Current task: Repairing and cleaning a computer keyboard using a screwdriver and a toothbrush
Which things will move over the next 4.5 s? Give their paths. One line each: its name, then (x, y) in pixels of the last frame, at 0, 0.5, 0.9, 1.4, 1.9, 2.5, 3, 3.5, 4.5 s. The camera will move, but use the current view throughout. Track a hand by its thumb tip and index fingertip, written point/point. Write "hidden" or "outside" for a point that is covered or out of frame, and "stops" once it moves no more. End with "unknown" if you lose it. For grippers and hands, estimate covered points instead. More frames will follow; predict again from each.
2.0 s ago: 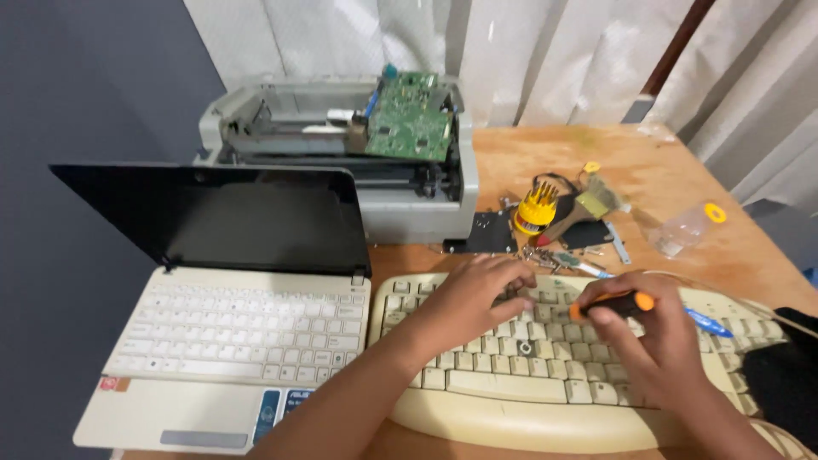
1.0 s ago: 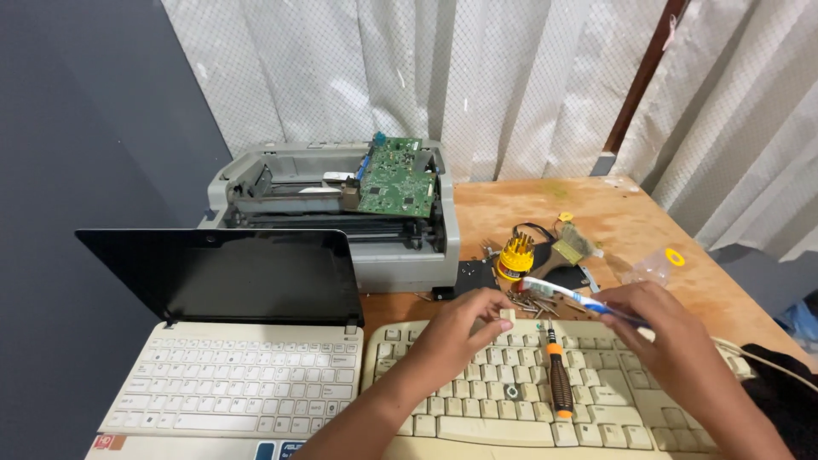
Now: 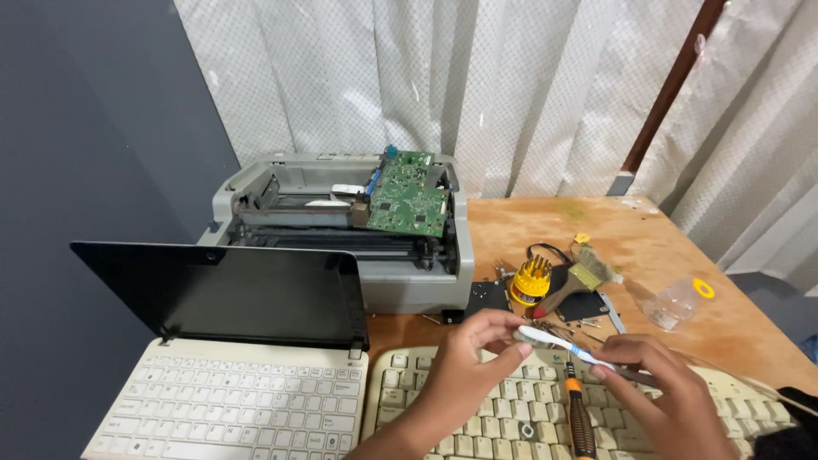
white and blue toothbrush: (607, 365) (590, 394) (593, 419) (615, 417) (631, 412) (626, 412) (625, 415) (646, 403) (591, 418)
beige keycap: (521, 336) (514, 324) (484, 309) (536, 373) (533, 425) (531, 426) (528, 428) stops
left hand: (528, 348)/(527, 327) (516, 337)/(514, 315) (492, 321)/(490, 300) (536, 386)/(544, 369) (538, 442)/(531, 426) (533, 439)/(515, 430) (529, 440)/(514, 430) (515, 434)/(517, 423) (508, 444)/(519, 417)
right hand: (598, 379)/(598, 362) (582, 386)/(581, 374) (598, 424)/(599, 415) (634, 434)/(634, 427) (635, 427)/(636, 421) (635, 425)/(633, 415) (634, 423)/(632, 415) (645, 409)/(638, 399) (598, 436)/(570, 422)

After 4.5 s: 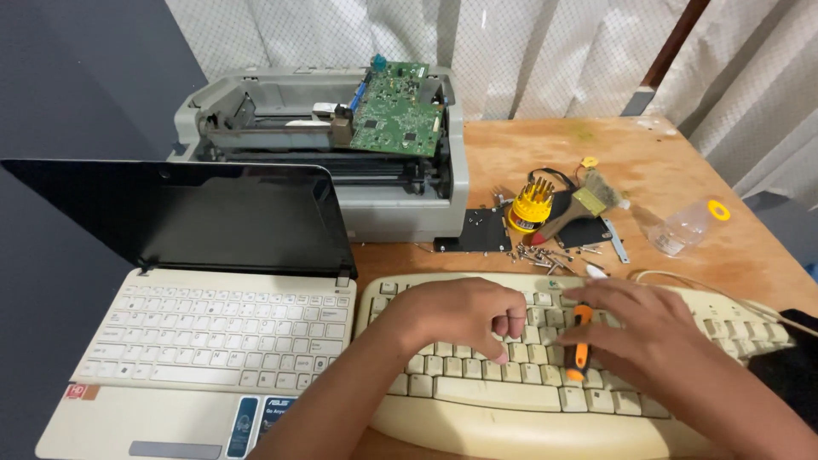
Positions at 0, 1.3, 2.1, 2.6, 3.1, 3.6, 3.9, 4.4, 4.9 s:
orange and black screwdriver: (579, 337) (545, 318) (560, 347) (565, 360) (558, 359) (563, 367) (563, 369) (575, 360) (536, 357)
right hand: (590, 354)/(563, 342) (566, 337)/(564, 291) (562, 358)/(552, 343) (563, 366)/(555, 354) (565, 369)/(567, 359) (559, 373)/(550, 357) (561, 377)/(552, 357) (583, 374)/(563, 351) (533, 365)/(552, 363)

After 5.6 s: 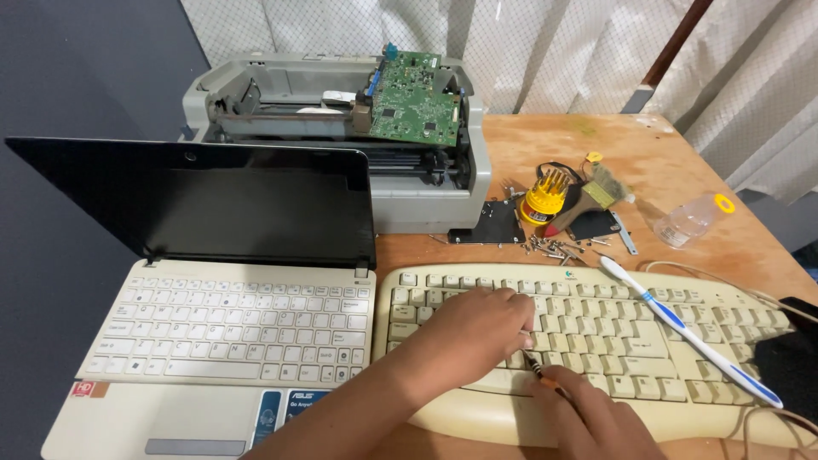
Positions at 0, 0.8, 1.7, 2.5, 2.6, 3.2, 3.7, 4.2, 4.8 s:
orange and black screwdriver: (548, 382) (591, 367) (561, 328) (536, 344) (536, 337) (528, 332) (562, 304) (549, 319) (548, 331)
beige keycap: (524, 337) (526, 319) (518, 289) (518, 291) (517, 291) (518, 292) (516, 284) stops
left hand: (529, 341)/(522, 333) (524, 316)/(522, 314) (518, 289)/(515, 288) (518, 290)/(516, 288) (519, 290)/(516, 287) (519, 290)/(517, 290) (515, 285)/(517, 279) stops
right hand: (535, 442)/(533, 385) (573, 375)/(574, 378) (541, 349)/(561, 312) (527, 364)/(528, 328) (528, 360)/(529, 326) (529, 354)/(509, 303) (557, 321)/(581, 281) (536, 342)/(558, 300) (566, 341)/(537, 314)

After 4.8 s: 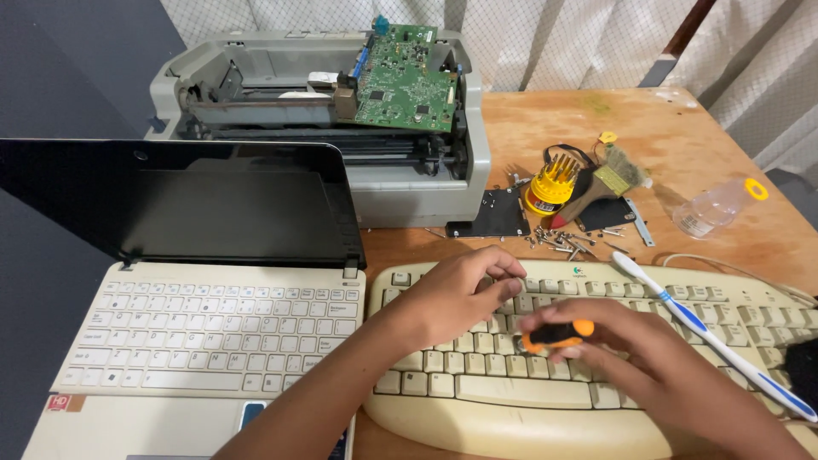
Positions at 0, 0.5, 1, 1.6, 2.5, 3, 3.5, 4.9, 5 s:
orange and black screwdriver: (552, 336) (554, 323) (541, 334) (546, 330) (557, 326) (661, 281) (624, 312) stops
white and blue toothbrush: (707, 333) (707, 333) (707, 333) (707, 333) (707, 333) (707, 333) (687, 304) (608, 295) (609, 296)
beige keycap: (519, 284) (518, 284) (520, 285) (518, 285) (519, 285) (522, 283) (514, 288) (531, 246) (534, 249)
left hand: (518, 284)/(521, 280) (517, 284)/(521, 282) (518, 285)/(524, 283) (517, 286)/(521, 283) (518, 286)/(522, 283) (519, 283)/(524, 281) (517, 292)/(516, 282) (532, 259)/(539, 234) (540, 270)/(548, 234)
right hand: (572, 350)/(540, 319) (575, 338)/(548, 310) (559, 352)/(530, 319) (555, 350)/(532, 313) (562, 345)/(563, 296) (634, 286)/(648, 237) (648, 294)/(657, 275) (593, 307)/(583, 278) (590, 306)/(582, 280)

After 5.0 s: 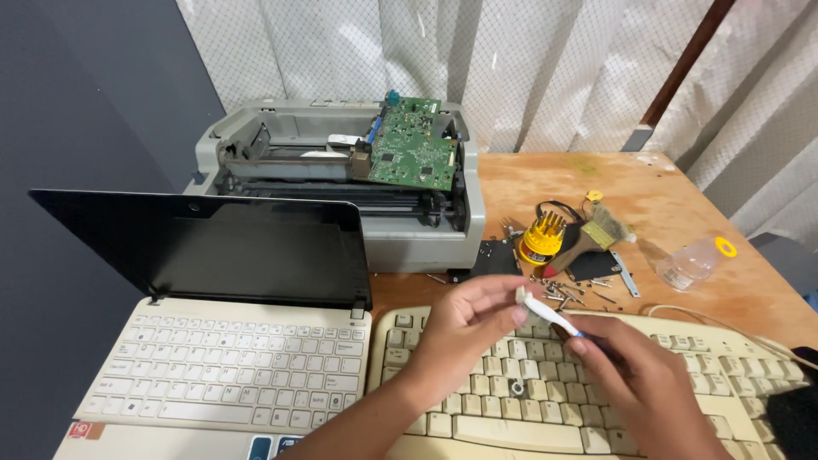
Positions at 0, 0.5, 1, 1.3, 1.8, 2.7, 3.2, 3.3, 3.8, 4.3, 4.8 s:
orange and black screwdriver: (562, 335) (562, 335) (562, 335) (562, 335) (562, 335) (562, 335) (562, 335) (562, 335) (562, 335) (562, 335) (580, 341)
white and blue toothbrush: (592, 342) (593, 341) (586, 344) (592, 344) (589, 347) (616, 328) (612, 329) (612, 329) (608, 333) (607, 327) (618, 330)
beige keycap: (521, 296) (526, 304) (512, 289) (517, 295) (516, 291) (518, 379) (519, 384) (519, 385) (521, 390) (519, 387) (515, 390)
left hand: (527, 315)/(534, 283) (525, 317)/(532, 292) (513, 302)/(514, 279) (516, 309)/(518, 286) (516, 306)/(519, 287) (522, 390)/(519, 366) (522, 392)/(518, 383) (522, 392)/(516, 385) (534, 387)/(517, 387) (520, 383)/(513, 359) (517, 390)/(513, 361)
right hand: (577, 352)/(569, 327) (581, 345)/(568, 320) (572, 349)/(565, 325) (576, 344)/(569, 325) (571, 351)/(567, 330) (603, 330)/(600, 303) (602, 330)/(596, 301) (600, 329)/(595, 303) (596, 334)/(593, 308) (591, 324)/(582, 305) (582, 337)/(578, 306)

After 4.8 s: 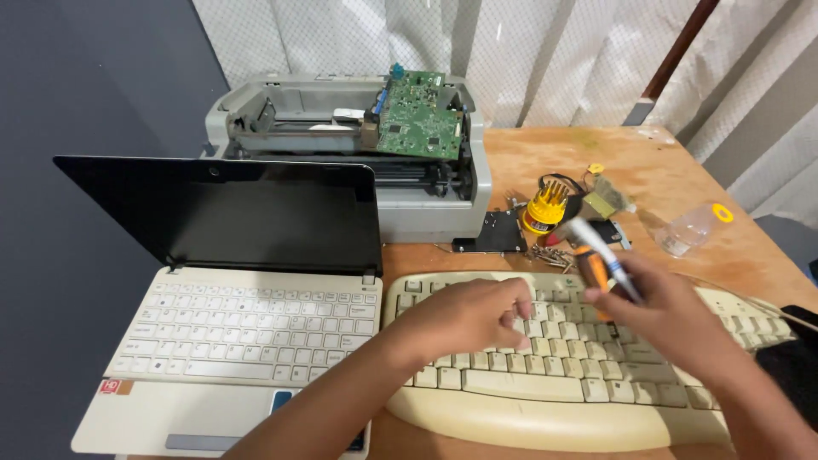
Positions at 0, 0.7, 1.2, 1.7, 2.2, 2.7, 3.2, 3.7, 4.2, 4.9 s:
orange and black screwdriver: (597, 281) (531, 292) (515, 280) (547, 297) (532, 301) (540, 319) (565, 329) (560, 330) (542, 327) (567, 351)
white and blue toothbrush: (625, 284) (591, 299) (573, 287) (598, 285) (608, 305) (649, 311) (645, 336) (656, 338) (649, 333) (662, 381)
left hand: (526, 347)/(521, 321) (508, 345)/(501, 334) (506, 345)/(501, 332) (506, 345)/(510, 333) (507, 345)/(508, 336) (507, 344)/(508, 335) (508, 348)/(506, 336) (510, 340)/(509, 332) stops
right hand: (586, 297)/(583, 269) (556, 332)/(553, 290) (529, 319)/(536, 248) (555, 312)/(578, 298) (574, 319)/(569, 297) (594, 334)/(580, 316) (595, 354)/(606, 342) (617, 342)/(594, 318) (612, 350)/(574, 323) (605, 389)/(592, 357)

